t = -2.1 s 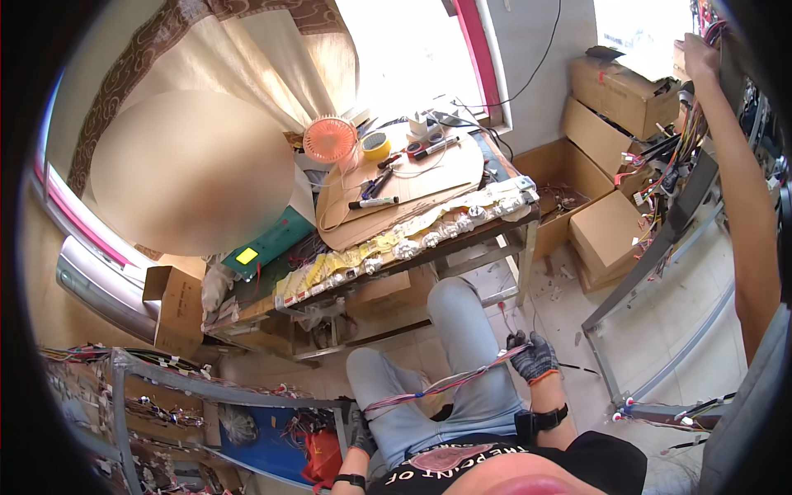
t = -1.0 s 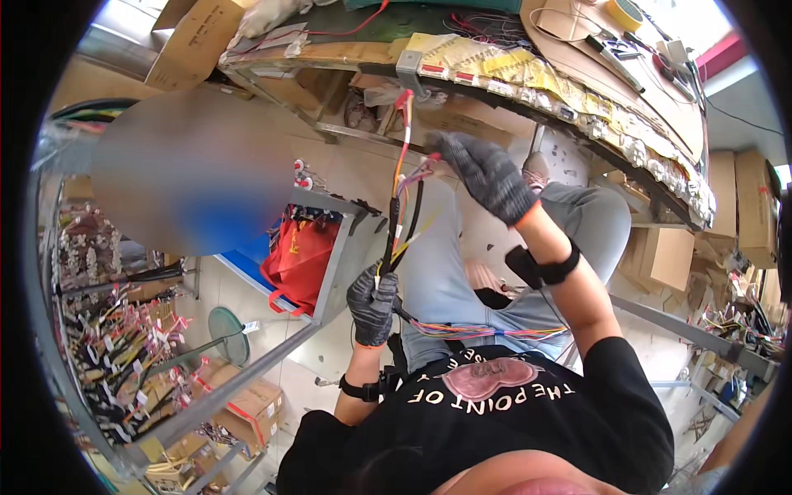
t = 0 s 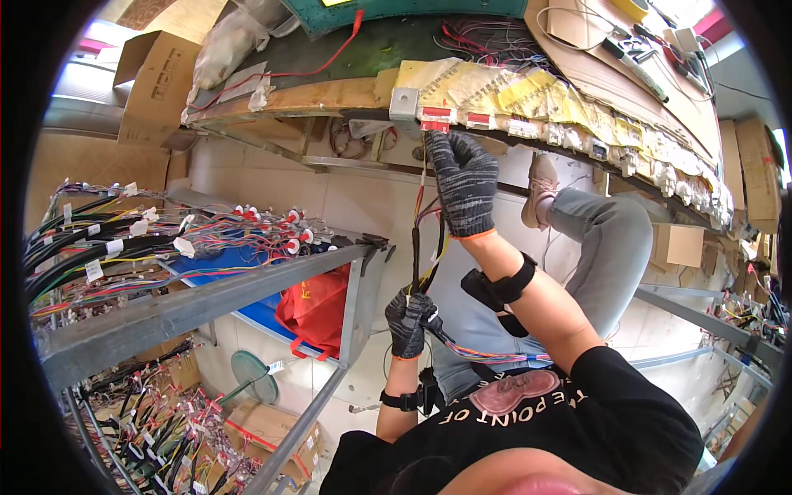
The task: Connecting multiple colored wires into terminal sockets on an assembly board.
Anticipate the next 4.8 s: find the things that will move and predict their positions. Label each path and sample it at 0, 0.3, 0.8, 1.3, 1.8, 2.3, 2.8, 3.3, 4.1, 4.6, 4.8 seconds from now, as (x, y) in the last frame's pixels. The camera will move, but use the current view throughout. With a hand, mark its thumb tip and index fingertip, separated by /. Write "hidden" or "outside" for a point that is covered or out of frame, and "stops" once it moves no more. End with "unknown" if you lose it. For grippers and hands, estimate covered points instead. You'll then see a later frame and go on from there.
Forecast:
multicolored wire harness with connectors: (448, 344) (442, 348) (481, 363) (475, 320) (454, 303) (480, 310) (475, 317) (475, 314) (482, 317) (481, 321) (489, 324)
left hand: (418, 298)/(422, 289) (414, 304)/(425, 297) (442, 298)/(451, 318) (436, 258)/(439, 253) (400, 253)/(405, 272) (415, 272)/(429, 260) (455, 253)/(455, 255) (456, 257)/(464, 254) (455, 252)/(462, 251) (463, 252)/(464, 261) (467, 250)/(467, 255)
right hand: (431, 140)/(431, 143) (439, 134)/(428, 135) (506, 218)/(473, 195) (476, 162)/(462, 143) (452, 154)/(449, 138) (457, 162)/(448, 152) (464, 142)/(453, 151) (472, 142)/(457, 157) (465, 139)/(453, 153) (502, 177)/(496, 152) (513, 170)/(501, 156)

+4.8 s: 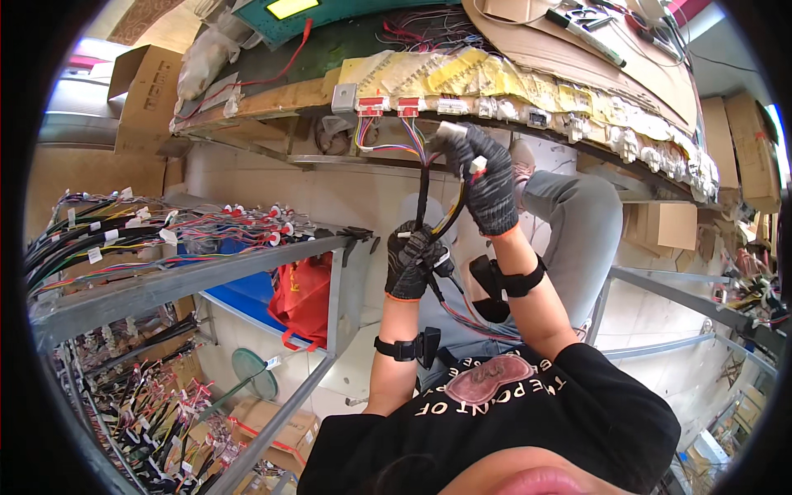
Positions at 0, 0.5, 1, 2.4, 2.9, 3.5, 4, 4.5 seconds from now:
multicolored wire harness with connectors: (443, 302) (445, 295) (456, 295) (465, 294) (476, 286) (486, 261) (488, 250) (529, 318)
left hand: (423, 231)/(424, 237) (424, 230)/(426, 234) (422, 222)/(426, 239) (438, 209)/(442, 233) (434, 203)/(439, 223) (443, 207)/(451, 200) (539, 310)/(539, 285) (542, 364)/(544, 347)
right hand: (451, 148)/(439, 136) (448, 127)/(438, 141) (485, 157)/(472, 139) (501, 167)/(497, 171) (515, 156)/(505, 162) (523, 136)/(510, 142) (553, 210)/(554, 210) (593, 353)/(566, 336)

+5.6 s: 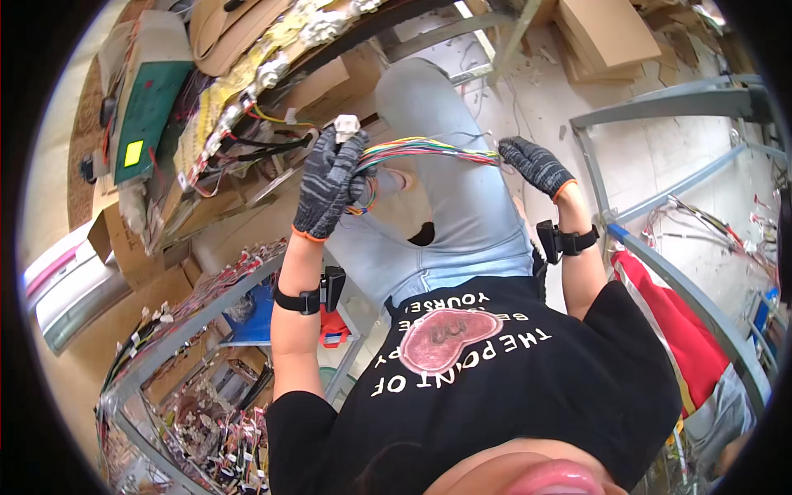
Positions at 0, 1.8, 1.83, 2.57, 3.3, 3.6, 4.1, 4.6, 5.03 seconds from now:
multicolored wire harness with connectors: (371, 158) (322, 93) (324, 93) (341, 84) (359, 112) (365, 109) (365, 101) (355, 104) (346, 99)
left hand: (357, 139)/(363, 132) (281, 105)/(303, 94) (282, 101)/(305, 92) (292, 91)/(279, 106) (449, 109)/(449, 102) (421, 100)/(440, 112) (418, 88)/(440, 103) (388, 43)/(422, 48) (377, 34)/(418, 41)
right hand: (504, 155)/(498, 144) (344, 47)/(356, 39) (342, 49)/(355, 42) (485, 72)/(470, 65) (425, 176)/(421, 165) (532, 139)/(528, 139) (548, 73)/(547, 59) (450, 23)/(455, 6) (442, 22)/(437, 6)

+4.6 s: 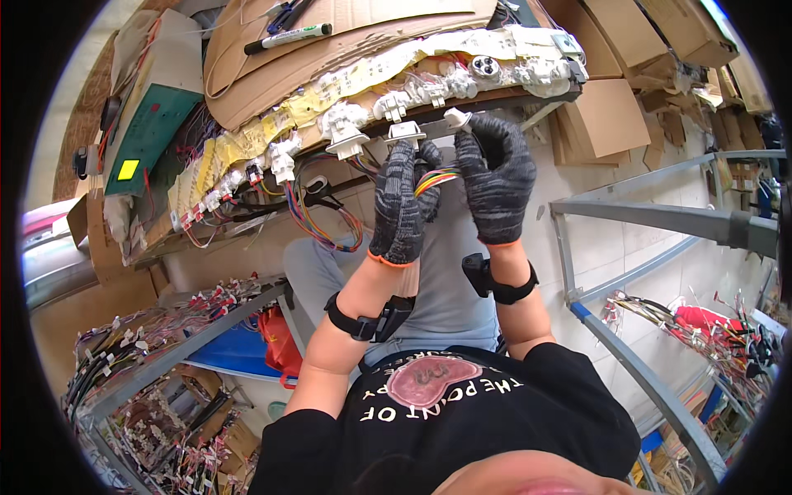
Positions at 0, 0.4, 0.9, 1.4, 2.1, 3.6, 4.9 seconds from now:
multicolored wire harness with connectors: (359, 204) (353, 202) (345, 204) (398, 187) (380, 222) (385, 204) (386, 197)
left hand: (400, 145)/(431, 156) (392, 135)/(429, 152) (407, 114)/(425, 135) (417, 187)/(404, 146) (496, 300)/(523, 280) (507, 247)/(519, 224) (515, 231)/(533, 218)
right hand: (463, 137)/(472, 120) (457, 138)/(458, 127) (479, 153)/(479, 148) (503, 151)/(500, 155) (576, 227)/(556, 223) (593, 116)/(586, 106) (534, 153)/(523, 125)

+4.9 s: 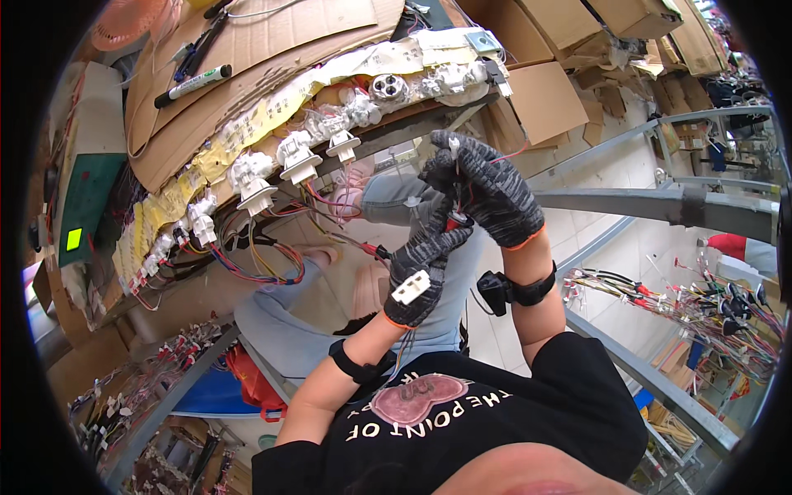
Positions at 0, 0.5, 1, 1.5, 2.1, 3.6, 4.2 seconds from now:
multicolored wire harness with connectors: (309, 238) (319, 225) (319, 224) (314, 228) (316, 223) (305, 253) (289, 241)
left hand: (449, 246)/(464, 230) (457, 248)/(470, 232) (450, 243)/(468, 227) (453, 228)/(464, 214) (440, 218)/(448, 198) (425, 215)/(425, 194) (418, 203)/(406, 181)
right hand: (454, 167)/(441, 138) (471, 138)/(463, 116) (468, 119)/(465, 111) (431, 136)/(439, 126) (448, 111)/(438, 120) (443, 173)/(448, 156) (391, 144)/(384, 129)

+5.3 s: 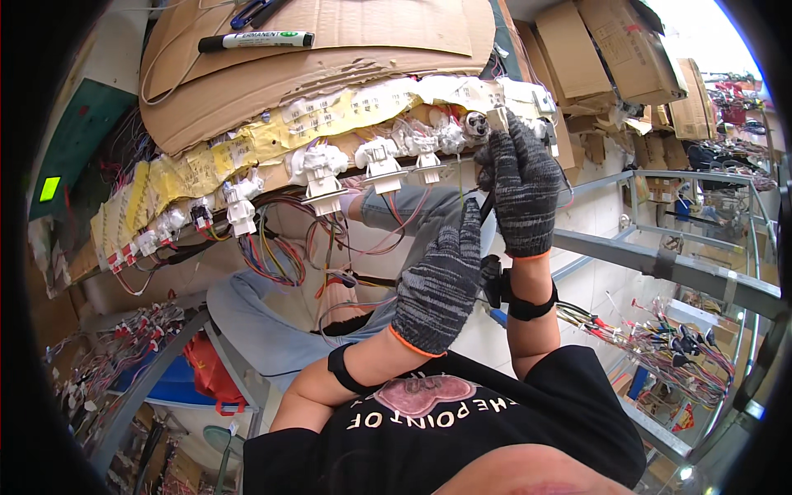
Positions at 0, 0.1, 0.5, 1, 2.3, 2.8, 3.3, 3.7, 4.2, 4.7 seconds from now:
multicolored wire harness with connectors: (324, 254) (324, 254) (324, 249) (324, 234) (303, 248) (297, 240) (291, 226) (325, 206) (295, 240) (295, 236)
left hand: (495, 260)/(477, 204) (493, 260)/(476, 203) (485, 259)/(474, 210) (385, 280)/(381, 246) (208, 231)/(212, 239) (218, 221)/(213, 224) (225, 263)/(224, 262) (138, 286)/(139, 276) (129, 257)/(134, 251) (131, 252)/(131, 247)
right hand: (497, 144)/(495, 124) (496, 146)/(496, 122) (500, 157)/(493, 105) (468, 132)/(485, 99) (510, 120)/(505, 87) (509, 122)/(505, 82) (503, 124)/(507, 84) (500, 105)/(511, 82) (517, 103)/(514, 85) (510, 111)/(514, 85)

